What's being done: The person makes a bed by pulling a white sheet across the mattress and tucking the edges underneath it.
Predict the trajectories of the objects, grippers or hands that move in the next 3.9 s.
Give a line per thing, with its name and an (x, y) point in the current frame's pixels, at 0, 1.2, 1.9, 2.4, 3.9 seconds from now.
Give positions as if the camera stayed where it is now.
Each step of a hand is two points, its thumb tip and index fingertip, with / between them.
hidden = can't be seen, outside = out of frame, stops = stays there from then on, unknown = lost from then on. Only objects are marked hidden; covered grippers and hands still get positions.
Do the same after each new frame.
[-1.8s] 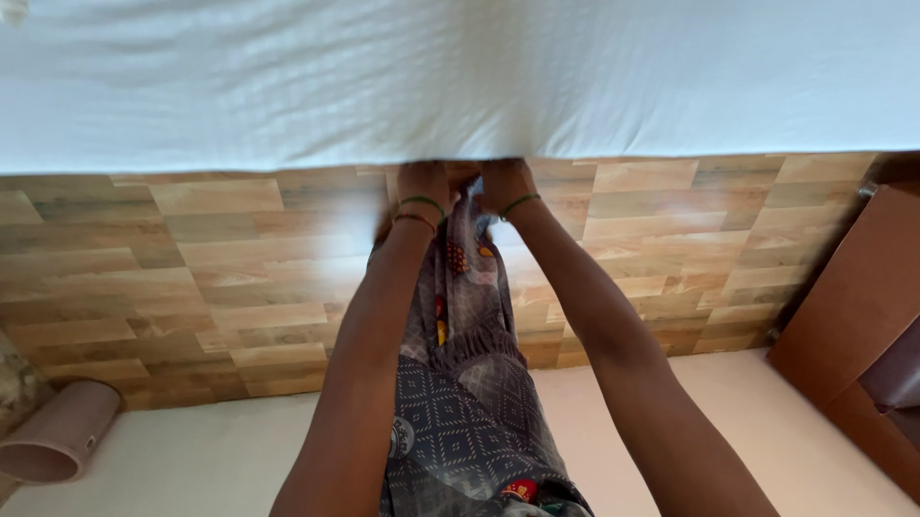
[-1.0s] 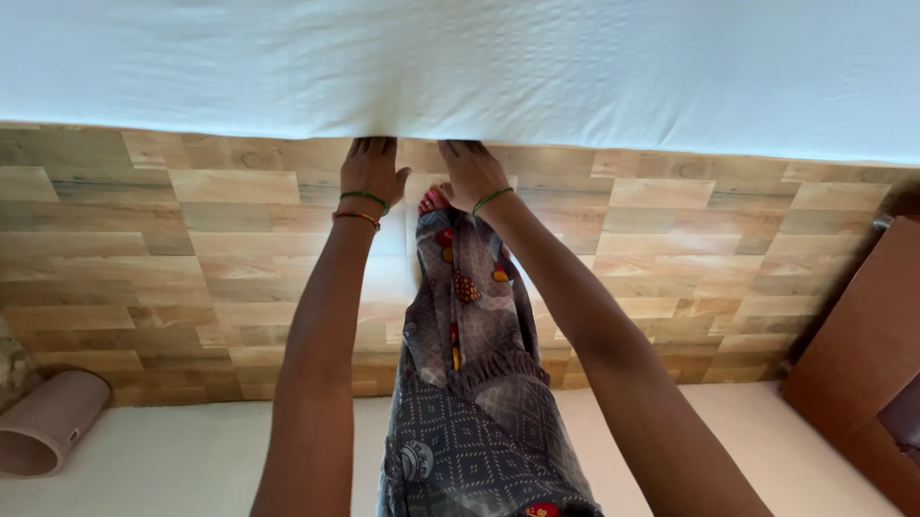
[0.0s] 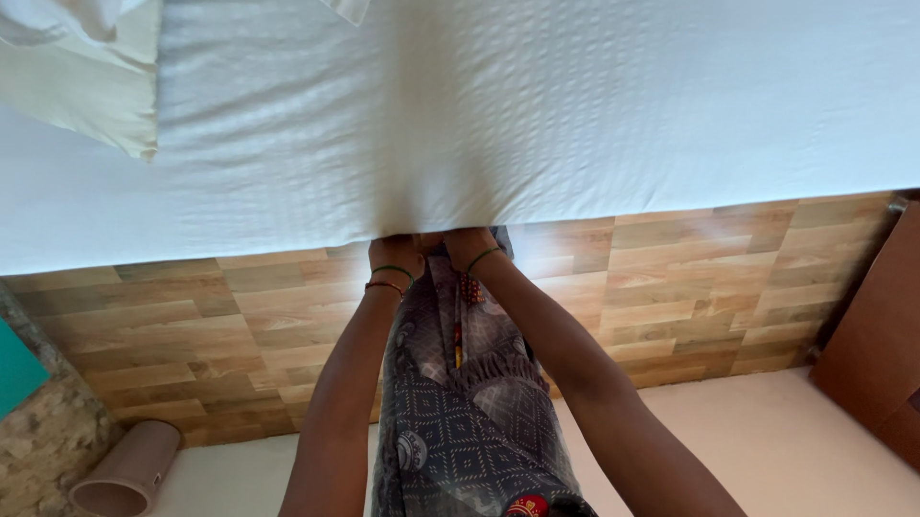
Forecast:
white bed sheet: (460, 115) (443, 95) (351, 147) (354, 155) (365, 125)
left hand: (421, 257)/(406, 245) (336, 113)/(300, 63) (355, 237)/(339, 196) (336, 250)/(336, 212) (338, 237)/(333, 231)
right hand: (458, 250)/(454, 234) (352, 139)/(352, 90) (367, 252)/(363, 214) (356, 257)/(346, 237) (345, 247)/(346, 233)

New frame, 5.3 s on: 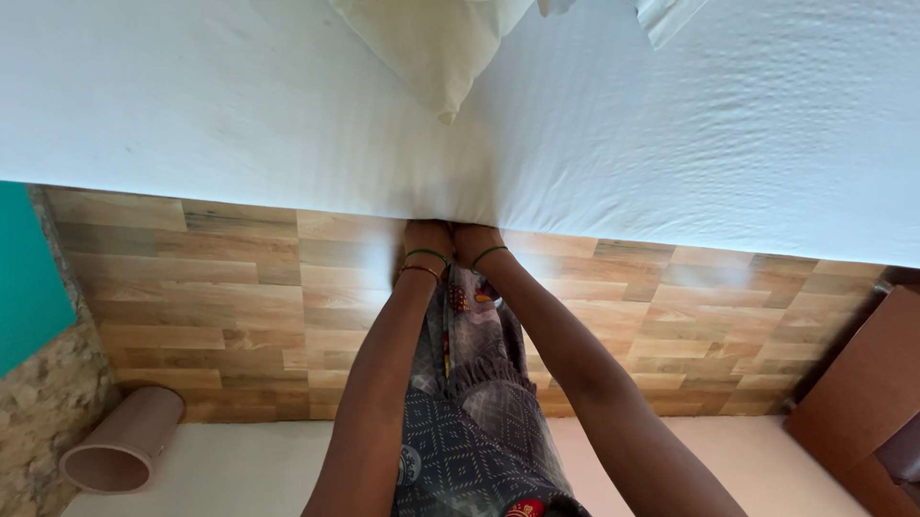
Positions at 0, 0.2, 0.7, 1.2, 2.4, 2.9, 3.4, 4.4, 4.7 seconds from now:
white bed sheet: (503, 126) (495, 115) (508, 83) (530, 106) (447, 111) (447, 104) (362, 80) (286, 100) (264, 109)
left hand: (445, 234)/(437, 232) (447, 222)/(437, 217) (428, 189)/(416, 154) (432, 186)/(416, 180) (384, 203)/(386, 171) (351, 181)/(321, 152) (336, 204)/(313, 179) (228, 222)/(207, 181) (198, 198)/(173, 156)
right hand: (458, 252)/(454, 225) (454, 238)/(453, 211) (450, 199)/(452, 160) (435, 209)/(438, 184) (420, 213)/(428, 175) (354, 201)/(368, 163) (353, 207)/(357, 192) (290, 243)/(288, 214) (234, 215)/(226, 172)

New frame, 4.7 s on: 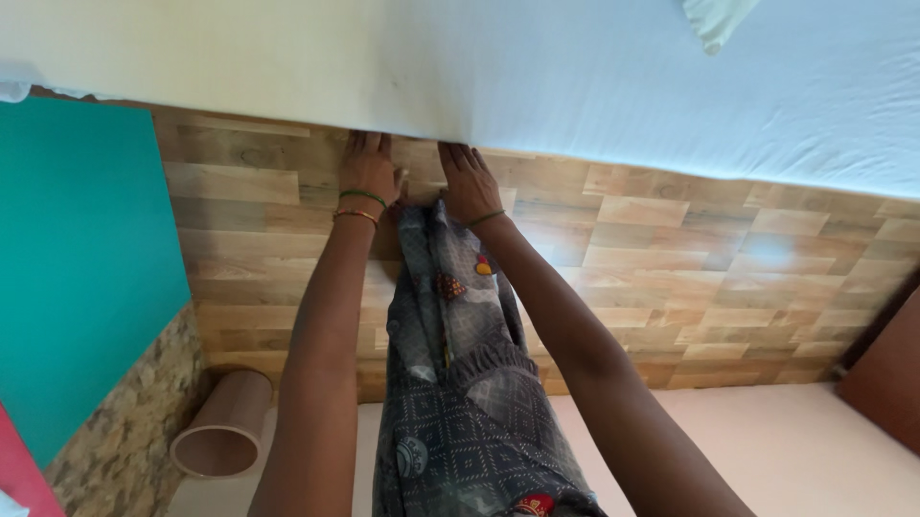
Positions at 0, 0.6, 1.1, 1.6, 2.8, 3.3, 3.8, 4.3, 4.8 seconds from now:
white bed sheet: (496, 75) (434, 22) (484, 55) (507, 24) (500, 24) (512, 5) (476, 50) (460, 44) (455, 2)
left hand: (405, 172)/(382, 129) (417, 169)/(397, 147) (411, 169)/(388, 132) (366, 131)/(338, 88) (360, 137)/(342, 126) (327, 143)/(293, 98) (370, 165)/(349, 156) (359, 161)/(341, 134) (289, 134)/(255, 100)
right hand: (447, 189)/(445, 143) (454, 172)/(450, 161) (459, 170)/(442, 140) (408, 148)/(397, 98) (397, 153)/(391, 114) (368, 158)/(349, 103) (417, 182)/(407, 152) (413, 168)/(407, 147) (338, 158)/(323, 117)

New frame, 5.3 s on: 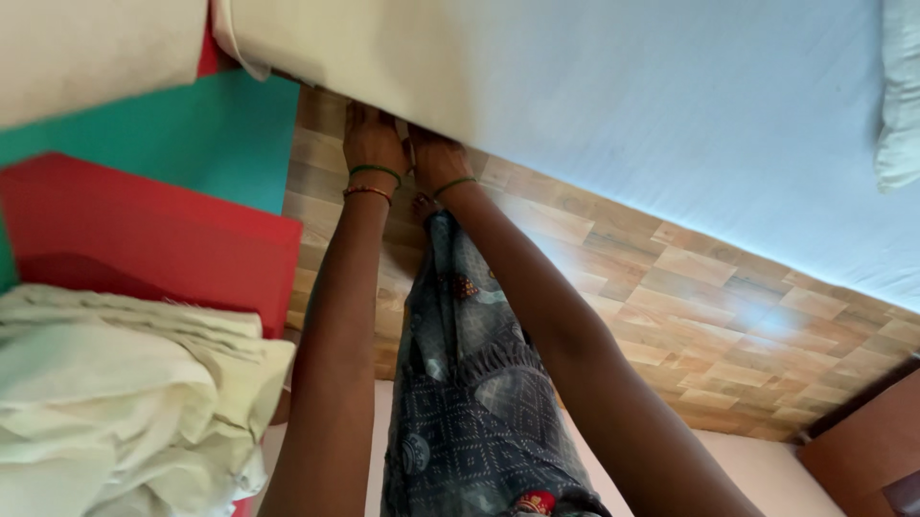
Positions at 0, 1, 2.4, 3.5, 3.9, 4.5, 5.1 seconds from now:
left hand: (409, 144)/(382, 117) (440, 325)/(435, 293) outside outside outside outside outside
right hand: (417, 166)/(414, 128) (436, 351)/(444, 307) outside outside outside outside outside

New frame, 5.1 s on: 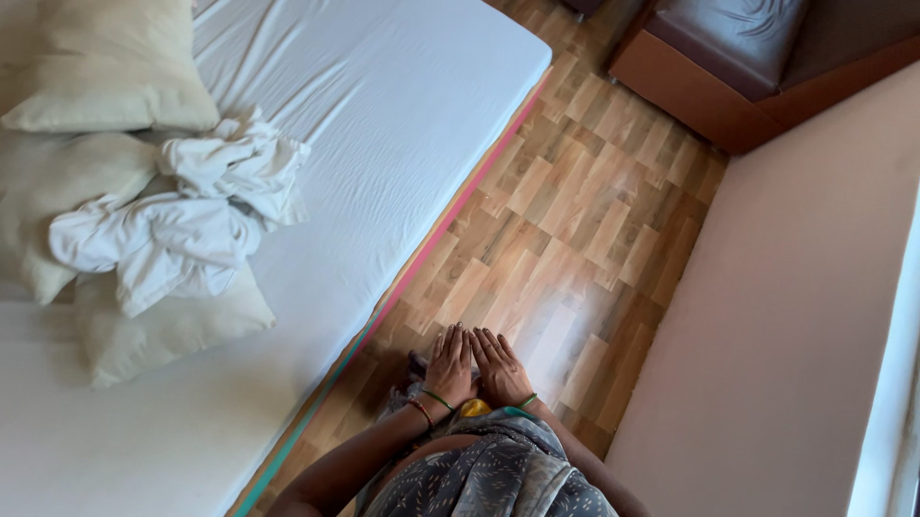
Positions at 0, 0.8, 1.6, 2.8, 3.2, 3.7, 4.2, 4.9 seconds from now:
white bed sheet: (302, 251) (302, 251) (302, 251) (302, 251) (302, 251) (302, 251) (302, 251) (434, 71)
left hand: (483, 376)/(464, 330) (573, 260)/(551, 220) (626, 133)/(605, 98) outside outside outside outside (512, 18)/(492, 39)
right hand: (473, 372)/(472, 332) (582, 248)/(567, 209) (633, 118)/(622, 82) outside outside outside outside (498, 32)/(489, 44)

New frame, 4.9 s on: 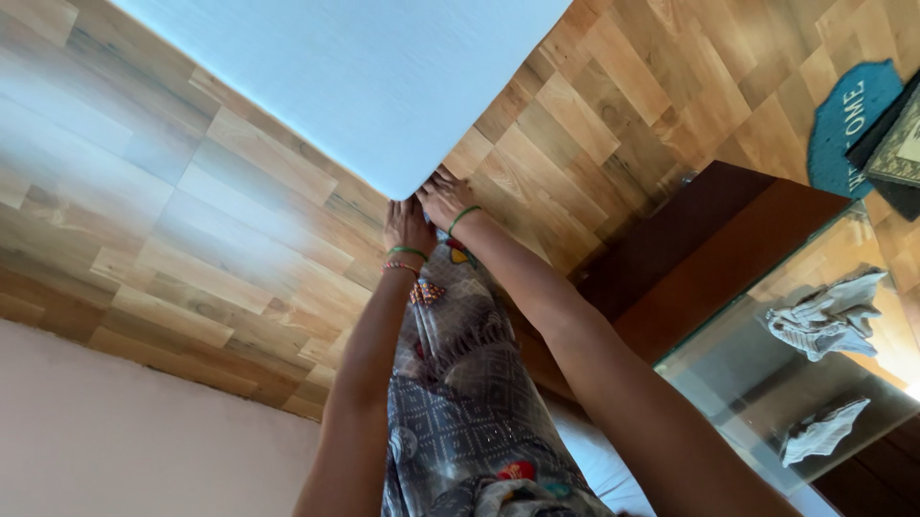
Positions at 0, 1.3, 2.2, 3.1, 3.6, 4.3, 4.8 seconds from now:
white bed sheet: (359, 69) (312, 97) (339, 62) (353, 76) (339, 60) (343, 51) (343, 74)
left hand: (436, 220)/(410, 185) (459, 203)/(424, 167) (478, 230)/(442, 195) (510, 154)/(472, 124) (516, 154)/(476, 123) (509, 150)/(487, 107) (543, 105)/(511, 56)
right hand: (420, 196)/(414, 178) (442, 173)/(430, 156) (460, 204)/(452, 186) (506, 119)/(494, 97) (490, 119)/(489, 106) (549, 104)/(528, 72) (529, 57)/(522, 44)

